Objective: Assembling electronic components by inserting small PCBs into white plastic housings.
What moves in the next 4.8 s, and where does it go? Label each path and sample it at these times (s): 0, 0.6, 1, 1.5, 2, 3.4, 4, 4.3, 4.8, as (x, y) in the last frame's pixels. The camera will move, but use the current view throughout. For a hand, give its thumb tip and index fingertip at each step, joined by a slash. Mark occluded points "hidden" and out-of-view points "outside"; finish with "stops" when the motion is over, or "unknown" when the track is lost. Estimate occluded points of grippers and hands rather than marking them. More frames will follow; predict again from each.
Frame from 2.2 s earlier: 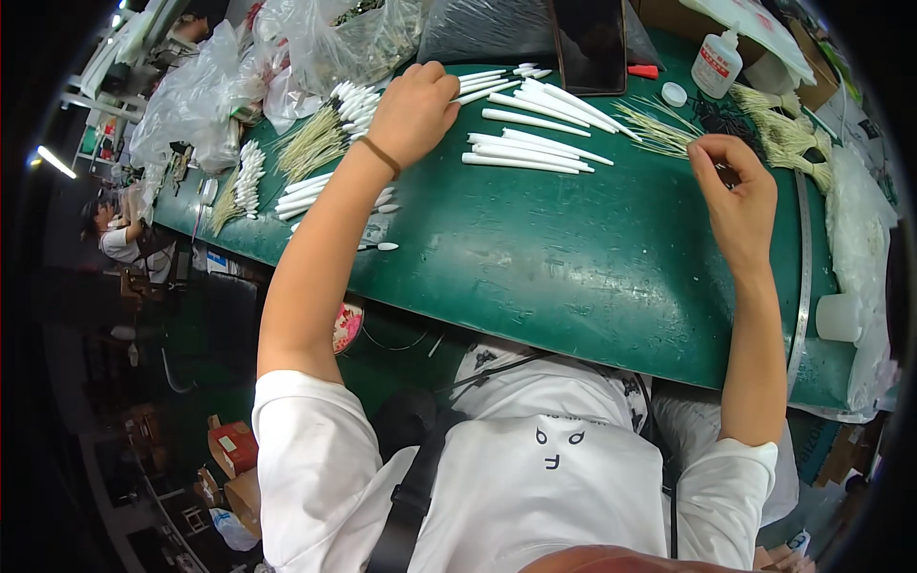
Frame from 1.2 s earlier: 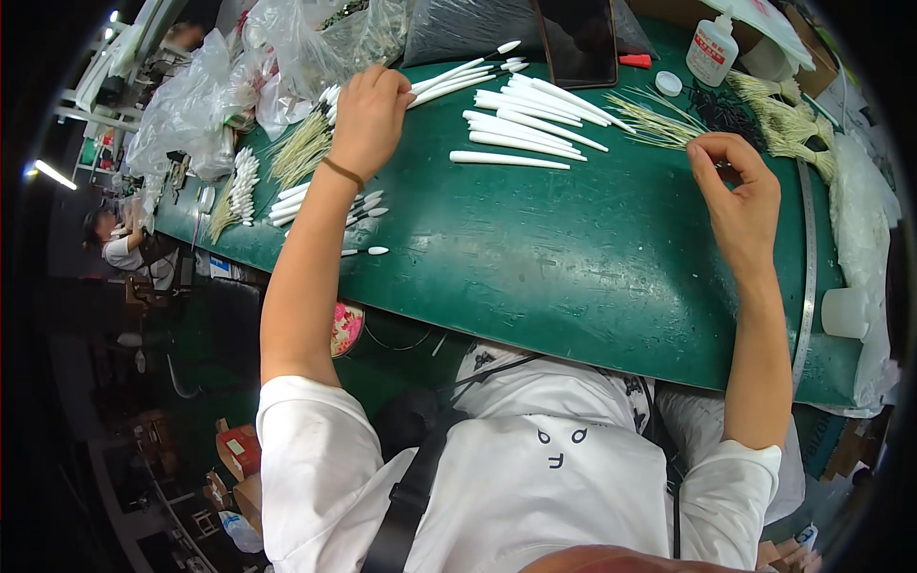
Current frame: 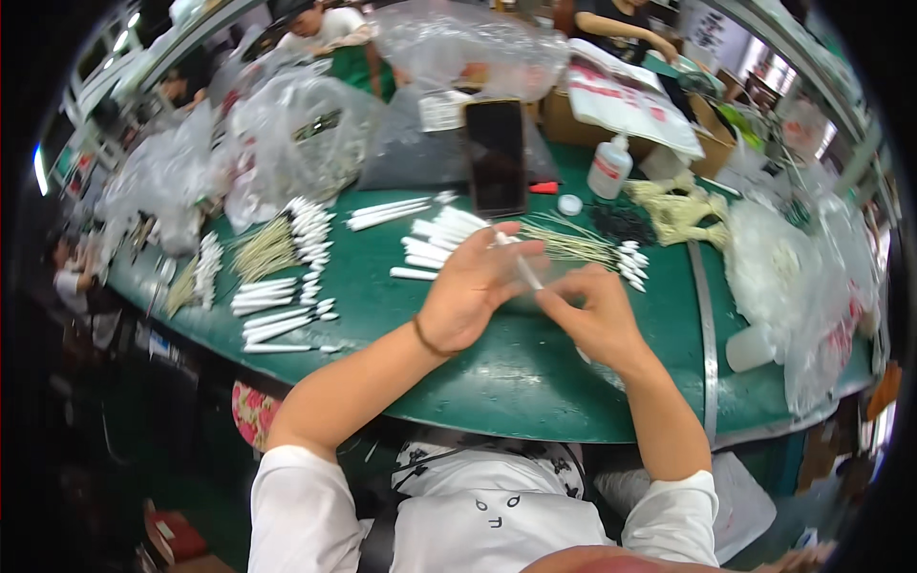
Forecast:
white tapered plastic housing with flame tip: (527, 272) (508, 282) (482, 277) (447, 235) (479, 256) (475, 321) (477, 330) stops
left hand: (510, 246)/(520, 228) (502, 238)/(515, 212) (461, 201)/(488, 192) (415, 177)/(431, 176) (451, 203)/(464, 205) (314, 138)/(320, 130) (316, 147)/(315, 130) (299, 148)/(305, 142) (293, 141)/(293, 138)
right hand: (543, 299)/(546, 300) (526, 300)/(525, 300) (546, 281)/(542, 282) (536, 282)/(532, 285) (508, 315)/(512, 323) (517, 342)/(523, 338) (509, 350)/(518, 336) (512, 349)/(519, 337) (517, 339)/(522, 328)

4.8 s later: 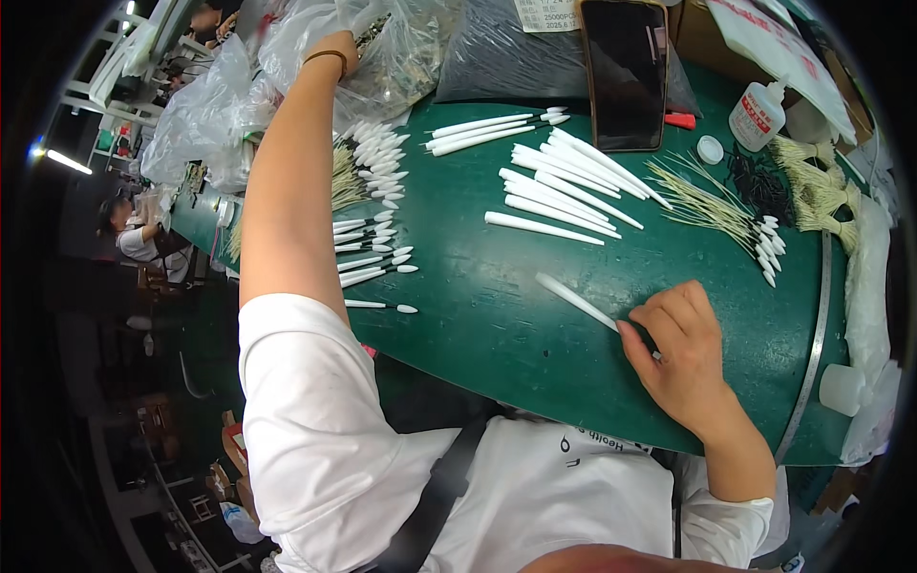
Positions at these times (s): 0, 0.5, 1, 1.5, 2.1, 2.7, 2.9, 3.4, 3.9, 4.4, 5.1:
white tapered plastic housing with flame tip: (582, 304) (580, 303) (607, 326) stops
white tapered plastic housing with flame tip: (480, 139) (480, 139) (480, 139) (480, 139) (490, 115) (685, 203) (694, 189) (693, 278) (688, 301) (699, 290) (704, 299)
left hand: (345, 54)/(346, 50) (341, 42)/(343, 35) (431, 37)/(433, 23) (678, 268)/(677, 256) (454, 129)/(453, 123) (656, 176)/(652, 117) (671, 158)/(683, 129) (719, 249)/(750, 238) (710, 270)/(735, 273) (705, 289)/(726, 233) (708, 296)/(745, 257)
right hand: (632, 328)/(641, 320) (632, 322)/(641, 316) (698, 273)/(709, 275) (757, 227)/(750, 234) (734, 227)/(730, 236) (712, 268)/(717, 260) (701, 264)/(707, 257) (781, 240)/(764, 201) (765, 264)/(746, 252) (762, 254)/(739, 241) (766, 267)/(743, 254)

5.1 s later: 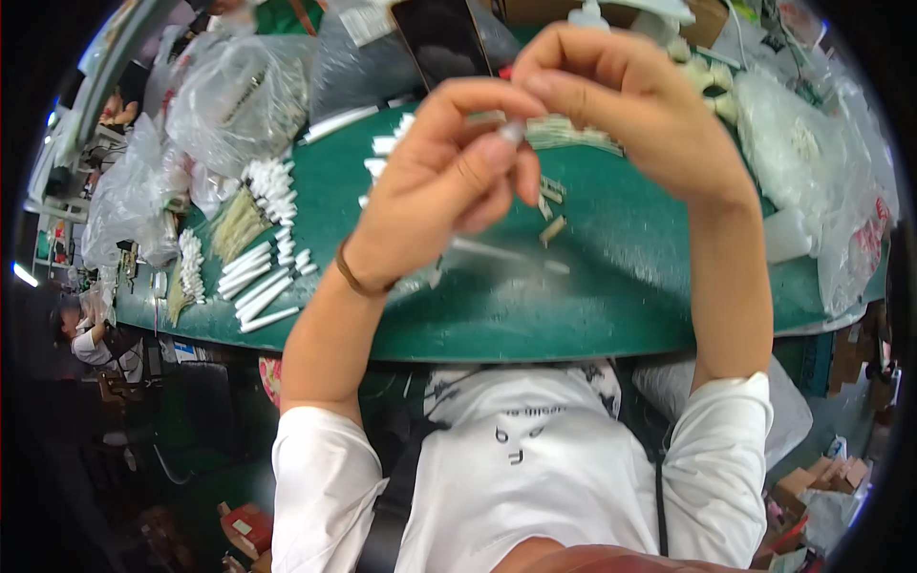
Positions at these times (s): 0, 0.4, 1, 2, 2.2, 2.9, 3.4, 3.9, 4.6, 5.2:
white tapered plastic housing with flame tip: (502, 148) (433, 177) (473, 133) (494, 150) (496, 150) (508, 146) (527, 168) (521, 169) (522, 180) (510, 147)
small green circuit board: (545, 209) (536, 197) (551, 103) (538, 122) (534, 133) (538, 136) (541, 168) (534, 170) (530, 181) (533, 140)
left hand: (499, 141)/(529, 104) (449, 88)/(474, 57) (506, 139)/(517, 95) (523, 167)/(526, 108) (520, 167)/(522, 108) (521, 163)/(521, 134) (523, 182)/(528, 159) (553, 192)/(499, 175) (550, 189)/(498, 180) (514, 162)/(503, 144)
right hand: (531, 89)/(522, 100) (559, 184)/(553, 174) (571, 115)/(567, 77) (558, 135)/(554, 114) (550, 146)/(547, 125) (551, 136)/(548, 130) (553, 163)/(563, 159) (555, 168)/(564, 166) (552, 175)/(561, 174) (562, 160)/(554, 129)

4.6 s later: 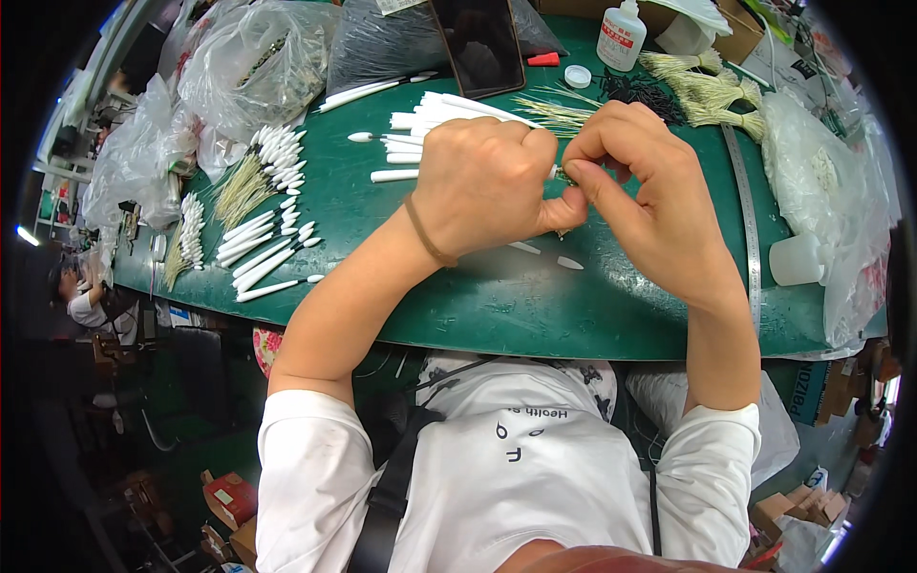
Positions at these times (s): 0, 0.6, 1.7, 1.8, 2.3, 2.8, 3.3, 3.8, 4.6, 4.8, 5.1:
white tapered plastic housing with flame tip: (521, 246) (521, 246) (521, 246) (521, 246) (485, 136) (483, 134) (484, 145) (464, 135) (470, 135) (464, 125) (433, 109)
white tapered plastic housing with flame tip: (553, 172) (544, 136) hidden hidden (400, 125) (459, 147) (464, 157) (448, 146) (453, 147) (445, 135) (417, 126)
small green circuit board: (562, 173) (567, 132) hidden hidden (365, 55) (421, 66) (431, 73) hidden hidden hidden hidden
left hand: (578, 185)/(525, 169) (543, 152)/(534, 133) (468, 89)/(462, 87) (444, 88)/(433, 95) (384, 69)/(403, 66) (450, 90)/(462, 82) (464, 98)/(468, 90) (420, 70)/(446, 72) (415, 77)/(432, 70) (404, 75)/(424, 68) (353, 59)/(381, 51)
right hand: (585, 170)/(593, 170) (595, 156)/(591, 124) (516, 241)/(538, 221) (502, 252)/(520, 233) (517, 190)/(529, 199) (513, 191)/(524, 197) (505, 199)/(516, 206) (511, 165)/(506, 195) (495, 215)/(497, 227) (499, 191)/(500, 216) (520, 156)/(503, 192)

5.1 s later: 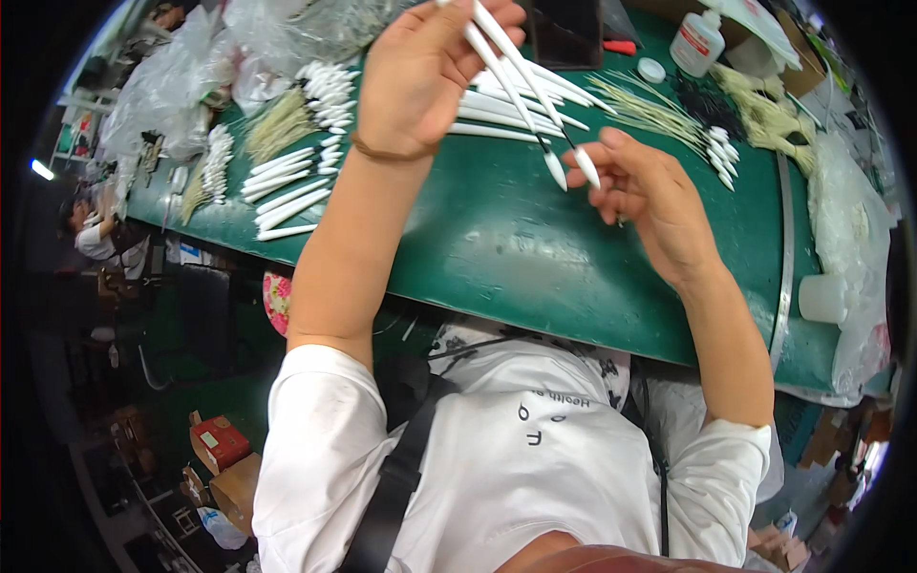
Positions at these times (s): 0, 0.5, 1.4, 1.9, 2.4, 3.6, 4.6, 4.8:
white tapered plastic housing with flame tip: (519, 64) (483, 60) (438, 57) stops
white tapered plastic housing with flame tip: (500, 77) (477, 62) (444, 43) stops
white tapered plastic housing with flame tip: hidden hidden (437, 41) (435, 41) (453, 57) (624, 130) (655, 114) (653, 117)
small green circuit board: (622, 221) (622, 221) (622, 221) (622, 221) (623, 214) (725, 109) (708, 96) (704, 92)
left hand: outside (457, 33)/(463, 22) (412, 46)/(418, 36) (398, 46)/(401, 34) (467, 30)/(461, 25) (648, 86)/(656, 54) (666, 130)/(687, 92) (671, 143)/(687, 97)
right hand: (608, 130)/(578, 164) (617, 129)/(589, 155) (626, 130)/(601, 147) (656, 131)/(641, 134) (635, 221)/(631, 201) (747, 117)/(737, 97) (730, 114)/(729, 94) (722, 116)/(720, 98)

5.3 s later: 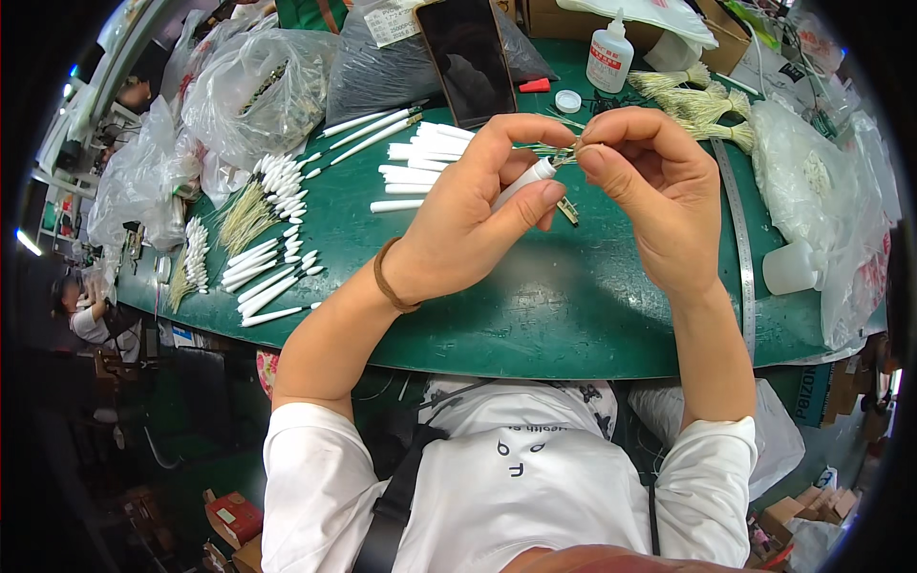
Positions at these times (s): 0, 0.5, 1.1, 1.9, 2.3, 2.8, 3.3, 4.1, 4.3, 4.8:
white tapered plastic housing with flame tip: (521, 182) (517, 172) (523, 177) (541, 185) (543, 179) (535, 179) (529, 191) (527, 194) (529, 197) (533, 182)
small green circuit board: (572, 149) (567, 157) (554, 175) (552, 185) (550, 181) (541, 183) (534, 195) (532, 197) (534, 200) (539, 184)
left hand: (559, 193)/(565, 139) (546, 190)/(544, 137) (542, 192)/(538, 167) (549, 200)/(527, 183) (544, 192)/(525, 176) (547, 194)/(516, 171) (543, 194)/(504, 181) (543, 195)/(505, 183) (545, 198)/(509, 184) (547, 194)/(515, 174)
right hand: (592, 156)/(591, 133) (585, 170)/(583, 143) (572, 193)/(570, 163) (569, 195)/(571, 183) (575, 190)/(573, 180) (570, 198)/(568, 187) (566, 206)/(565, 202) (564, 207)/(562, 199) (562, 212)/(564, 205) (567, 202)/(568, 190)

